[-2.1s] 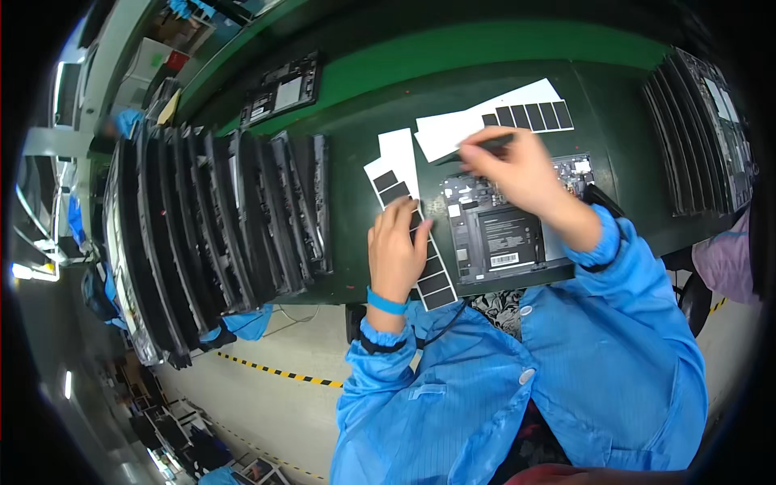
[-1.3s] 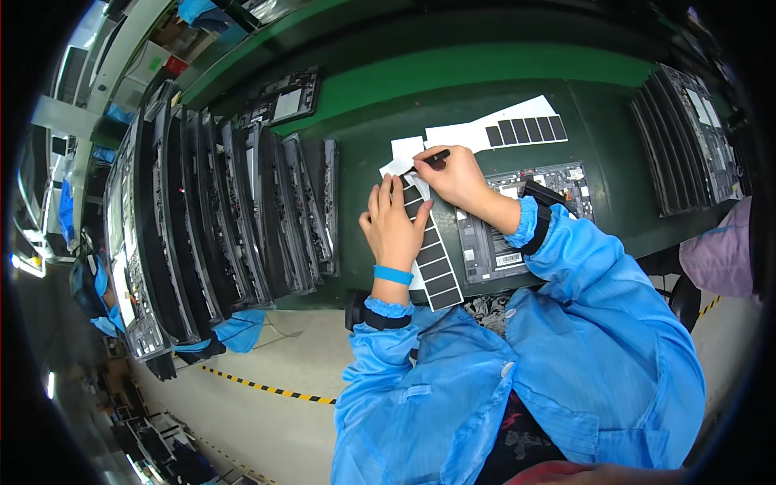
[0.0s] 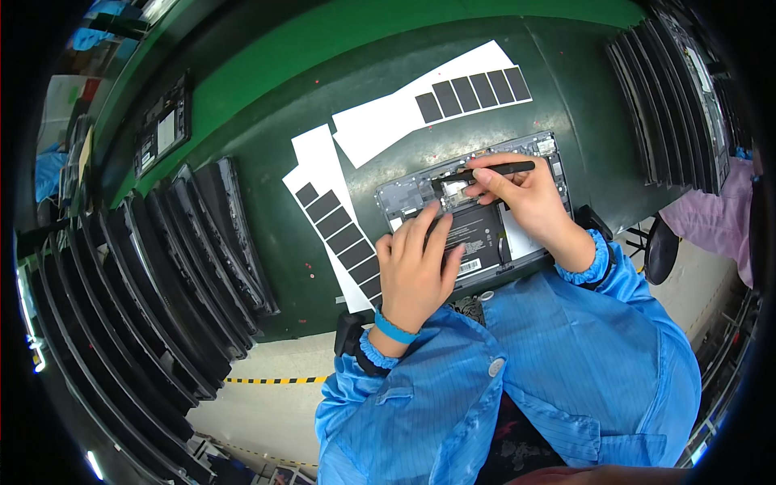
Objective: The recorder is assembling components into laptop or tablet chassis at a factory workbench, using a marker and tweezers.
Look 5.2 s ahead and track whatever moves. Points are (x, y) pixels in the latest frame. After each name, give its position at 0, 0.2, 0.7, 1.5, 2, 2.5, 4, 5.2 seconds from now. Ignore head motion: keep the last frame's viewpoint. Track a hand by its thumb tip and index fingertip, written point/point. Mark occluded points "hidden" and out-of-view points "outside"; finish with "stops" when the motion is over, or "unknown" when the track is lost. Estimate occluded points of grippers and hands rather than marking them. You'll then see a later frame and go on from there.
black tweezers: (491, 171) (489, 171) (493, 140) (332, 139) (376, 138) (560, 144) (560, 161) (568, 149)
small black adhesive patch: (307, 194) (307, 194) (307, 194) (314, 195) (319, 195) (521, 159) (521, 168) hidden
left hand: (457, 249)/(447, 217) (474, 249)/(451, 201) (422, 240)/(393, 202) (348, 195)/(302, 168) (347, 193)/(304, 167) (536, 233)/(536, 187) (539, 242)/(540, 225) (538, 230)/(528, 172)
right hand: (478, 171)/(467, 164) (477, 172)/(467, 164) (476, 140)/(462, 125) (319, 149)/(322, 140) (355, 146)/(349, 140) (556, 143)/(545, 138) (551, 155)/(542, 153) (580, 143)/(560, 129)

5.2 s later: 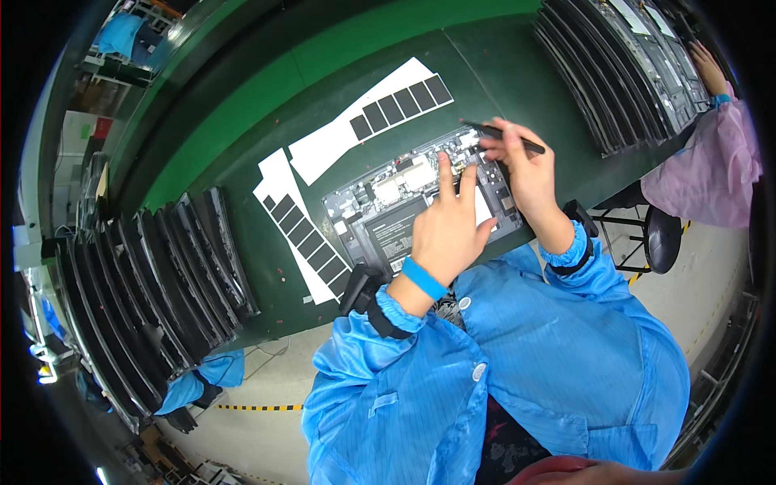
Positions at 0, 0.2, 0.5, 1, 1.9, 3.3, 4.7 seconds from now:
black tweezers: (503, 136) (527, 150) hidden hidden hidden (522, 143) hidden
open laptop chassis with battery: (418, 211) (418, 211) (427, 185) (260, 84) (178, 167) stops
open laptop chassis with battery: (630, 48) (630, 48) (630, 48) (630, 48) (635, 44) (439, 222) (432, 208)
left hand: (489, 220)/(466, 165) (384, 250)/(360, 224) (379, 275)/(360, 239) (358, 252)/(329, 232) (639, 78)/(610, 63) (369, 234)/(371, 198) (345, 170)/(334, 161)
right hand: (510, 127)/(493, 120) (538, 166)/(528, 151) (519, 174)/(517, 150) (301, 48)/(302, 38) (665, 89)/(681, 94) (512, 168)/(506, 140) (541, 128)/(530, 100)

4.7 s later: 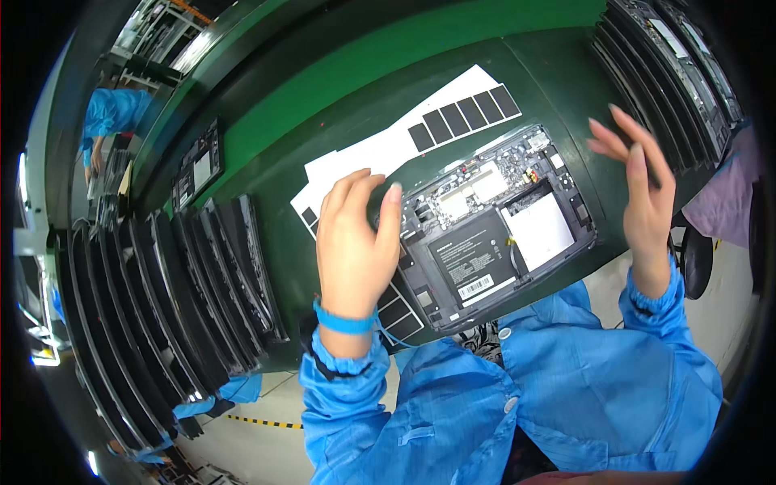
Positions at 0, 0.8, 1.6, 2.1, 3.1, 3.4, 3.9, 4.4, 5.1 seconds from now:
black tweezers: hidden (448, 100) (493, 94) (518, 141) (516, 147) (533, 133) (339, 174) (319, 176) (452, 140)
small black adhesive patch: (418, 131) (418, 131) (445, 153) (464, 170) (473, 169) hidden hidden hidden hidden
small black adhesive patch: hidden hidden (304, 220) (304, 220) (304, 220) (304, 220) (308, 216) (311, 213) (394, 193)
right hand: (613, 145)/(596, 114) (435, 103)/(435, 106) (477, 91)/(472, 99) (509, 139)/(501, 141) (504, 148)/(501, 149) (513, 128)/(505, 130) (333, 181)/(340, 174) (312, 182)/(320, 174) (423, 145)/(420, 145)

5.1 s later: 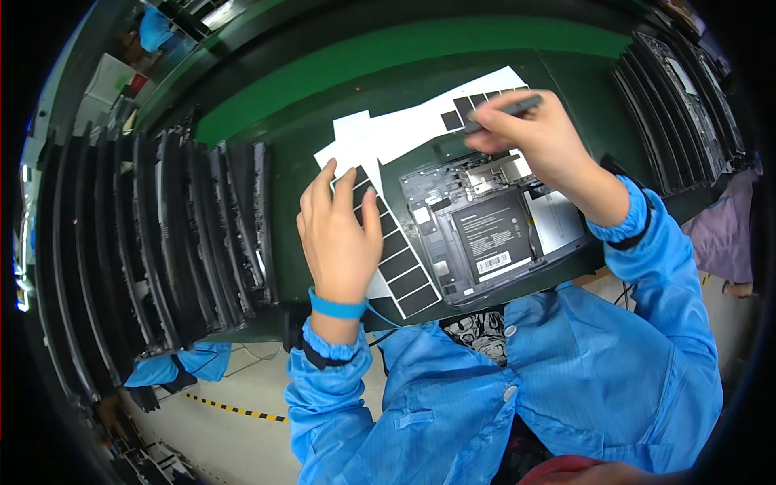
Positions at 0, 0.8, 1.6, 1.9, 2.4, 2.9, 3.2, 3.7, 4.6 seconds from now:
black tweezers: (500, 116) (510, 155) (513, 158) (506, 157) (385, 125) (358, 126) (344, 127) (577, 108) (573, 147)
small black adhesive patch: (441, 150) (464, 178) (462, 182) hidden hidden hidden hidden hidden hidden
small black adhesive patch: hidden (331, 173) (331, 173) (331, 173) (331, 173) (408, 149) (458, 137) (534, 124) (536, 163)
left hand: (372, 195)/(351, 172) (467, 243)/(458, 211) (476, 235)/(460, 201) (489, 242)/(470, 200) (388, 201)/(369, 181) (347, 204)/(311, 166) (345, 199)/(307, 158) (498, 207)/(493, 166) (556, 246)/(563, 218)
right hand: (476, 113)/(468, 116) (504, 148)/(494, 149) (502, 154)/(493, 155) (498, 152)/(488, 151) (369, 130)/(375, 128) (329, 164)/(332, 161) (332, 146)/(334, 148) (569, 104)/(558, 106) (571, 142)/(562, 142)

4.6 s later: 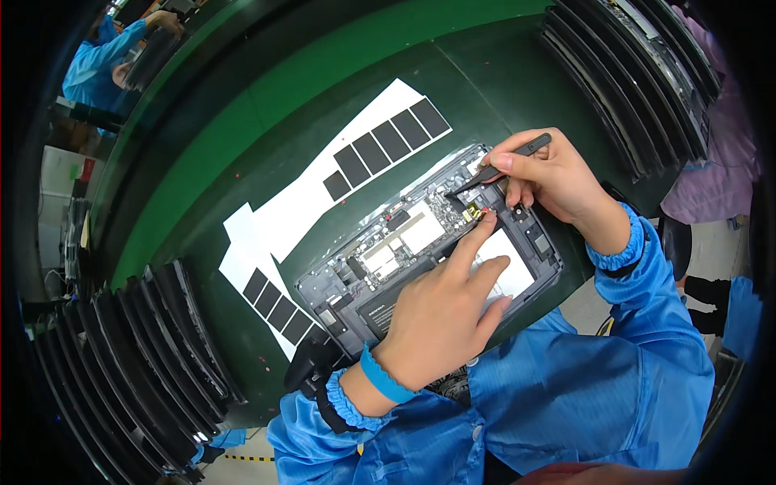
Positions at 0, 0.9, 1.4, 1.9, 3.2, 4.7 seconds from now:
black tweezers: (503, 165) hidden hidden hidden hidden (568, 209)
open laptop chassis with battery: (427, 257) (427, 257) (419, 228) (273, 68) (198, 140) (198, 140)
open laptop chassis with battery: (649, 55) (649, 55) (649, 55) (649, 55) (669, 44) (435, 273)
left hand: (500, 301)/(504, 264) (485, 314)/(469, 248) (346, 401)/(300, 356) (353, 329)/(318, 305) (463, 372)/(431, 317) (339, 266)/(315, 240)
right hand: (499, 160)/(488, 160) (525, 142)/(505, 123) (562, 177)/(555, 120) (325, 30)/(332, 20) (699, 104)/(703, 101) (552, 213)/(559, 175)

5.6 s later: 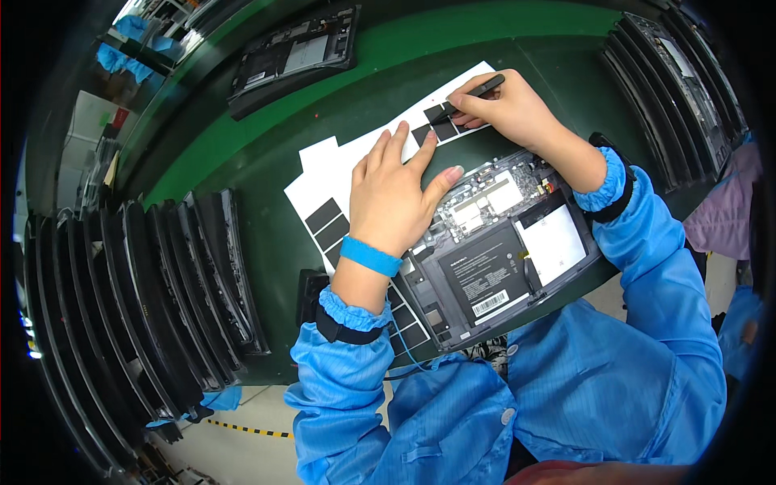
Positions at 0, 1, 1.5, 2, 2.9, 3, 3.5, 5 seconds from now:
black tweezers: (470, 97) (541, 150) (543, 154) (539, 155) (546, 142) (542, 138) (370, 166) (496, 157)
small black adhesive patch: (423, 132) (490, 184) (490, 183) (489, 182) hidden hidden hidden hidden
left hand: (453, 171)/(428, 137) (476, 198)/(462, 195) (477, 188)/(466, 201) (476, 185)/(460, 202) (477, 182)/(445, 211) (477, 180)/(448, 208) (371, 248)/(323, 214) (388, 252)/(374, 230)
right hand: (456, 100)/(452, 100) (535, 148)/(527, 148) (529, 159)/(525, 155) (525, 162)/(523, 159) (528, 144)/(523, 146) (528, 137)/(522, 137) (354, 176)/(360, 173) (471, 166)/(463, 165)

